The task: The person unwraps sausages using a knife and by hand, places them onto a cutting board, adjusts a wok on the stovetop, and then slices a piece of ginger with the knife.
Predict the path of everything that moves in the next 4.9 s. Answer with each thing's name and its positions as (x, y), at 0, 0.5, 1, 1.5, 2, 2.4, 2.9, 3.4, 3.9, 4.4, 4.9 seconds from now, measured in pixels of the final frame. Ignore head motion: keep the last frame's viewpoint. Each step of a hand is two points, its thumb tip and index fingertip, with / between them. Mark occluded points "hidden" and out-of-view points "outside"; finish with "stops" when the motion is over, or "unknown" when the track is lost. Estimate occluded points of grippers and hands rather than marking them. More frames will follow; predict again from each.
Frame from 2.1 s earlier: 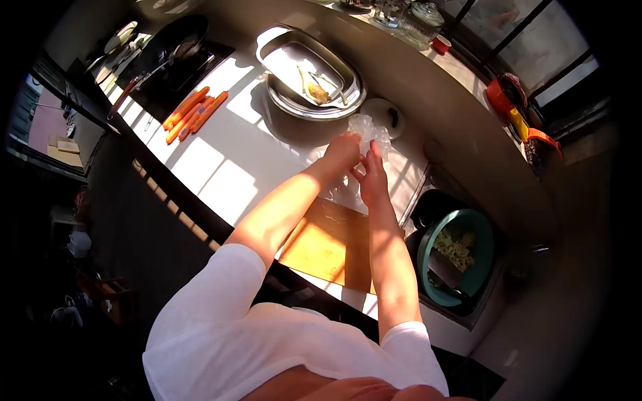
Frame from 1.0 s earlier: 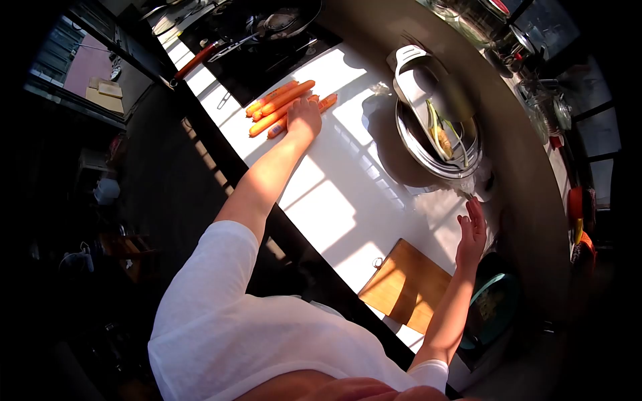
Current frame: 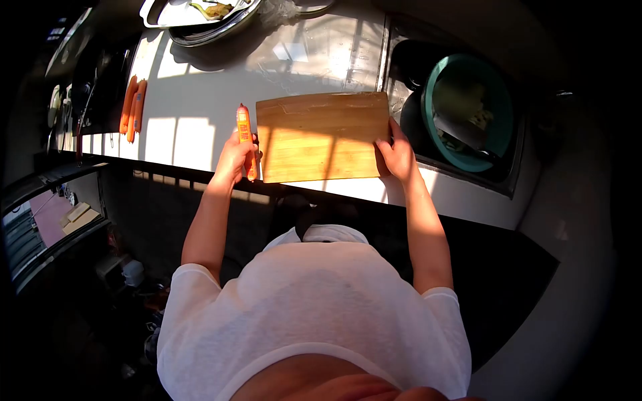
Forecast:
wooden cutting board: (323, 137) (368, 132) (355, 148) stops
orange-wrapped sausage: (246, 140) (387, 127) (317, 137) (308, 146) (528, 160) (539, 144) (556, 132) (548, 133) (532, 135) (546, 150) (546, 156)
steel cleaver with dark handle: (463, 134) (463, 134) (463, 134) (463, 134) (472, 130) (485, 125) (501, 113) (491, 117) (483, 107) (469, 165) (487, 115)
chrome gooseneck faucet: hidden hidden hidden hidden (557, 88) (557, 88) (548, 85) (545, 79) (546, 78) (546, 79) (575, 108)
left hand: (255, 147)/(254, 137) (310, 106)/(311, 89) (277, 132)/(280, 121) (279, 149)/(280, 140) (465, 148)/(459, 146) (488, 140)/(484, 132) (502, 121)/(498, 115) (491, 122)/(487, 112) (484, 133)/(478, 125) (489, 144)/(488, 140) (488, 141)/(483, 132)
right hand: (380, 139)/(391, 118) (420, 146)/(417, 130) (403, 155)/(409, 148) (465, 150)/(476, 131) (485, 165)/(487, 146) (520, 130)/(520, 119) (531, 102)/(534, 87) (529, 104)/(533, 91) (527, 104)/(532, 94) (527, 86)/(531, 76) (486, 177)/(497, 141)

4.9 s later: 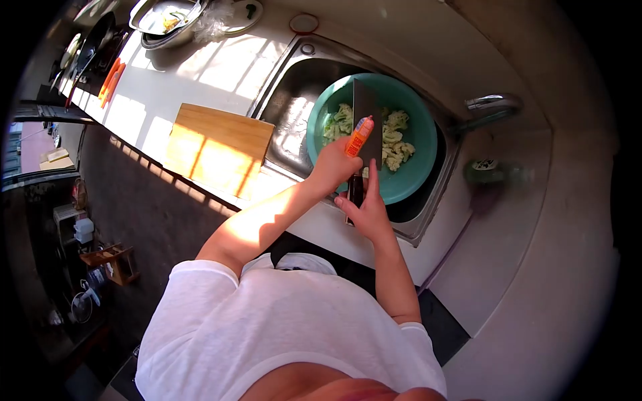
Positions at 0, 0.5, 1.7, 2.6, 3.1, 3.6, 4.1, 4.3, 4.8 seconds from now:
orange-wrapped sausage: (353, 145) (273, 164) (311, 170) (319, 162) (323, 157) (334, 160) (334, 159) (340, 157) (347, 169)
steel cleaver with dark handle: (366, 130) (407, 146) (211, 224) (290, 114) (344, 94) (286, 142) (298, 141) stops
left hand: (356, 159)/(356, 150) (272, 152)/(300, 144) (289, 181)/(305, 166) (320, 179)/(324, 167) (323, 177)/(319, 164) (329, 175)/(335, 163) (316, 182)/(330, 171) (318, 181)/(331, 172) (329, 186)/(345, 176)
right hand: (342, 199)/(373, 161) (359, 207)/(376, 187) (318, 238)/(310, 211) (338, 208)/(339, 165) (338, 197)/(346, 160) (346, 211)/(338, 175) (353, 230)/(351, 194) (357, 233)/(353, 198) (352, 225)/(360, 188)

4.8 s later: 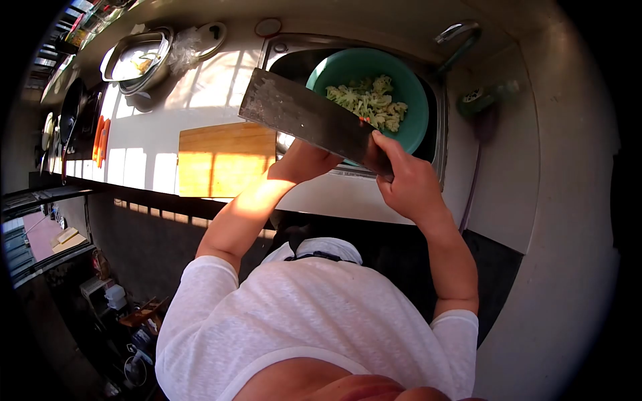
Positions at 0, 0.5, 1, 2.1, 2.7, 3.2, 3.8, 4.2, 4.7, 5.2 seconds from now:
orange-wrapped sausage: (359, 123) (281, 166) (196, 187) (228, 162) (193, 177) (168, 167) (203, 214) (191, 196) (178, 188) (168, 200)
steel cleaver with dark handle: (306, 115) (349, 90) (225, 141) (184, 159) (184, 159) (184, 159) (184, 159) (184, 159) (196, 160) (184, 158)
small orange wrapper scrap: hidden hidden hidden hidden hidden hidden hidden (249, 119) (218, 111) (218, 111)
left hand: (349, 145)/(360, 129) (293, 171)/(297, 149) (203, 199)/(201, 169) (236, 174)/(224, 150) (170, 159)/(197, 131) (131, 170)/(140, 141) (204, 214)/(221, 210) (179, 177)/(197, 174) (172, 178)/(180, 167) (173, 201)/(177, 186)
right hand: (382, 171)/(377, 133) (352, 166)/(356, 139) (262, 181)/(254, 155) (251, 142)/(250, 140) (254, 152)/(241, 150) (219, 187)/(221, 182) (219, 187)/(224, 189) (247, 92)/(241, 99) (262, 189)/(252, 156) (263, 182)/(262, 154)

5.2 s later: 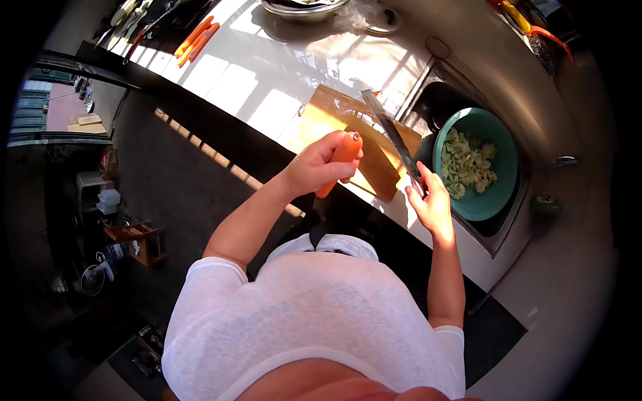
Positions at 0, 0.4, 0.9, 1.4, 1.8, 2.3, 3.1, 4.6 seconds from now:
orange-wrapped sausage: (340, 160) (390, 152) (400, 160) (395, 156) (390, 152) (384, 148) (372, 149) (311, 151)
steel cleaver with dark handle: (389, 132) (388, 184) (407, 186) (356, 178) (319, 158) (330, 106) (389, 79) (375, 70)
left hand: (352, 167)/(359, 152) (378, 171)/(384, 144) (379, 173)/(392, 152) (351, 170)/(365, 144) (329, 160)/(343, 136) (382, 169)/(386, 149) (377, 160)/(376, 148) (335, 145)/(339, 132)
right hand: (410, 190)/(419, 166) (430, 245)/(435, 216) (439, 249)/(445, 222) (410, 240)/(418, 204) (397, 224)/(400, 186) (396, 198)/(397, 158) (390, 177)/(393, 146) (373, 146)/(370, 135)

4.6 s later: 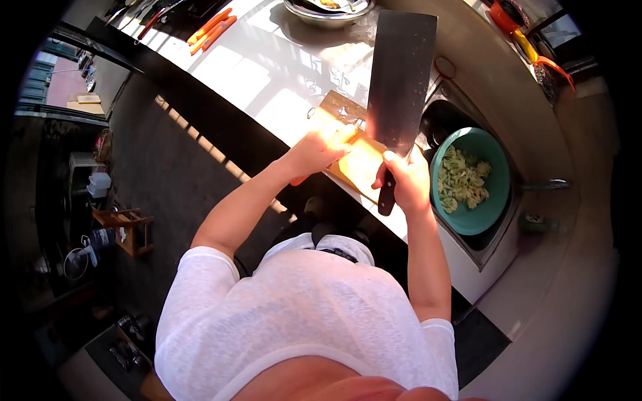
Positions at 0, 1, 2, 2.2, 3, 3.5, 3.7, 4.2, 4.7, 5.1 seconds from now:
orange-wrapped sausage: (323, 153) (338, 137) (350, 130) (346, 133) (323, 148) (334, 158) (336, 154) (300, 145) (266, 152) (201, 310)
steel cleaver with dark handle: (400, 85) (312, 165) (297, 117) (306, 120) (367, 139) (339, 133) stops
left hand: (348, 150)/(351, 138) (321, 142)/(341, 137) (340, 151)/(348, 137) (336, 151)/(342, 137) (321, 161)/(331, 142) (336, 165)/(346, 145) (335, 162)/(347, 145) (274, 107)/(309, 104) (234, 128)/(277, 107) (198, 325)/(205, 303)
right hand: (386, 154)/(383, 144) (401, 224)/(391, 183) (377, 189)/(366, 151) (374, 193)/(367, 156) (384, 185)/(392, 161) (376, 151)/(367, 143) (360, 149)/(358, 146) (343, 141)/(344, 139) (303, 163)/(307, 146) (271, 247)/(254, 212)

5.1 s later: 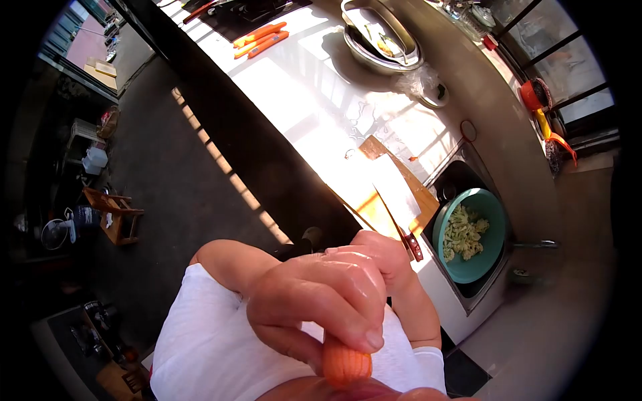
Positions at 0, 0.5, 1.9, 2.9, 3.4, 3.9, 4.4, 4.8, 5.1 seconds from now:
orange-wrapped sausage: (346, 356) (314, 387) (262, 165) (338, 186) (347, 187) (356, 198) (298, 170) (346, 198) (394, 245)
left hand: (331, 370)/(365, 349) outside/(341, 387) (213, 109)/(253, 90) (299, 205)/(333, 172) (333, 206)/(358, 174) (346, 215)/(361, 178) (311, 202)/(338, 175) (352, 240)/(380, 213) (404, 285)/(413, 268)
right hand: (336, 285)/(330, 252) (309, 290)/(291, 269) (345, 360)/(332, 361) (343, 203)/(349, 167) (395, 188)/(389, 176) (391, 205)/(393, 195) (405, 231)/(400, 203) (392, 268)/(377, 228) (420, 308)/(406, 271)

